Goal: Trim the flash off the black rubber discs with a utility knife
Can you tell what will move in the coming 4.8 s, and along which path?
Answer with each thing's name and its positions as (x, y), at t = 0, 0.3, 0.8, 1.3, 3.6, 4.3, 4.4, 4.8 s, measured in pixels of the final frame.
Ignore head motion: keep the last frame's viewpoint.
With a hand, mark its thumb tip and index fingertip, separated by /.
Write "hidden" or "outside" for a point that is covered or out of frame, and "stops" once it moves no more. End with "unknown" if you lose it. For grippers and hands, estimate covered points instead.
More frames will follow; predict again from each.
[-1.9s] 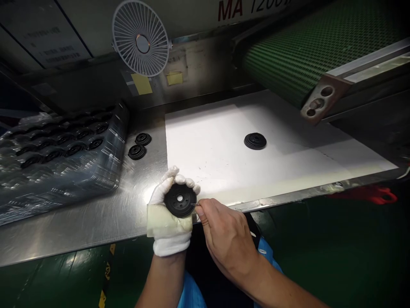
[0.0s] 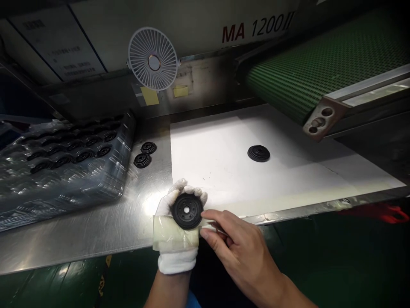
black rubber disc: (187, 210) (191, 212) (195, 209) (200, 212) (147, 184) stops
black rubber disc: (259, 153) (259, 153) (259, 153) (259, 153) (188, 209) stops
white utility knife: (215, 228) (215, 233) (270, 232) (249, 232) hidden (209, 217) stops
left hand: (178, 190)/(182, 185) (183, 191)/(186, 185) (184, 184)/(188, 176) (192, 189)/(195, 180) (179, 191)/(182, 186) (185, 190)/(186, 187) (184, 189)/(185, 186) (184, 192)/(188, 180)
right hand: (207, 227)/(202, 216) (205, 230)/(198, 232) (261, 235)/(258, 229) (236, 224)/(235, 223) unknown

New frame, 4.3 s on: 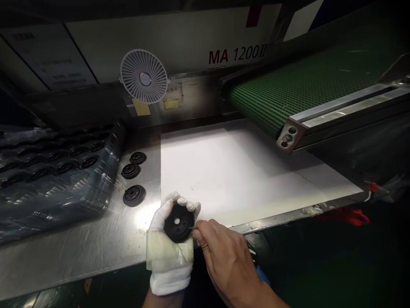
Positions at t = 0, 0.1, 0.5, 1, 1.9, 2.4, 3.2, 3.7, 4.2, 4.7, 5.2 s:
black rubber disc: (179, 222) (178, 222) (179, 221) (175, 224) (174, 223) (174, 222) (170, 221) (170, 219) (171, 220) stops
white utility knife: (195, 228) (194, 228) (194, 228) (192, 226) (187, 233) (188, 230) (182, 236) (182, 232) (186, 230) (185, 226) (189, 225)
left hand: (172, 202)/(172, 198) (171, 201)/(171, 198) (171, 203)/(175, 191) (170, 202)/(169, 194) (166, 203)/(165, 196) (167, 198)/(169, 192) (160, 201)/(161, 195) (159, 202)/(158, 195) (164, 199)/(164, 193) (160, 197)/(158, 193) (164, 199)/(168, 188)
right hand: (200, 229)/(200, 240) (198, 232)/(197, 242) (199, 230)/(197, 239) (198, 228)/(200, 240) (192, 237)/(192, 245) (194, 230)/(194, 239) (187, 236)/(186, 243) (187, 235)/(186, 241) (191, 232)/(189, 238) (189, 230)/(187, 233) (192, 229)/(190, 233)

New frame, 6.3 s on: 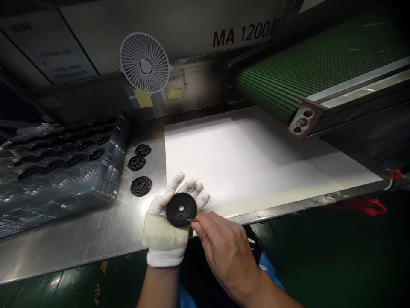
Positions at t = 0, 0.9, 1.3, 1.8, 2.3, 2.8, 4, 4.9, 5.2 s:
black rubber disc: (181, 210) (180, 211) (180, 210) (179, 210) (179, 210) (180, 211) (177, 210) (183, 209) (186, 217)
white utility knife: (193, 221) (196, 218) (197, 216) (193, 218) (195, 215) (198, 213) (189, 225) (237, 224) (258, 223)
left hand: (174, 191)/(179, 177) (171, 189)/(171, 185) (170, 188)/(171, 185) (165, 191)/(166, 187) (166, 190)/(166, 185) (170, 192)/(176, 179) (169, 192)/(171, 184) (167, 194)/(175, 175) (179, 199)/(185, 181)
right hand: (198, 222)/(197, 229) (202, 219)/(200, 228) (202, 219)/(200, 226) (199, 221)/(196, 227) (199, 218)/(197, 225) (202, 215)/(199, 219) (196, 227)/(193, 232) unknown

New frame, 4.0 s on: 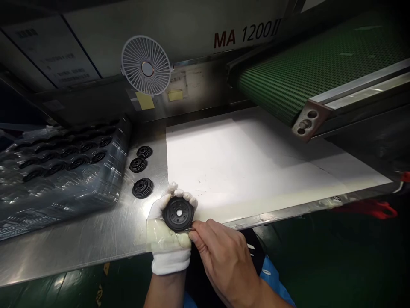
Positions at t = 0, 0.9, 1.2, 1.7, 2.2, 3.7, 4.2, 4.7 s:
black rubber disc: (179, 214) (184, 212) (188, 221) (185, 221) (184, 229) (191, 235) stops
white utility knife: (190, 229) (240, 228) (262, 227) (256, 223) (265, 251) (262, 242) stops
left hand: (170, 195)/(172, 187) (168, 197)/(176, 178) (181, 203)/(186, 184) (175, 198)/(190, 193) (179, 199)/(188, 201) (194, 214)/(194, 207) (197, 215)/(196, 208) (203, 215)/(200, 208)

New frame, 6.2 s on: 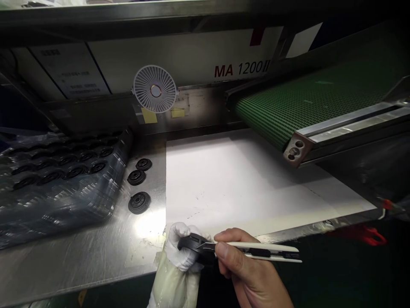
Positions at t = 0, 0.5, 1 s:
black rubber disc: (196, 247) (197, 250) (200, 260)
white utility knife: (253, 250) (256, 252) (256, 241)
left hand: (200, 237)/(187, 236) (201, 239)/(187, 238) (208, 246)/(196, 239)

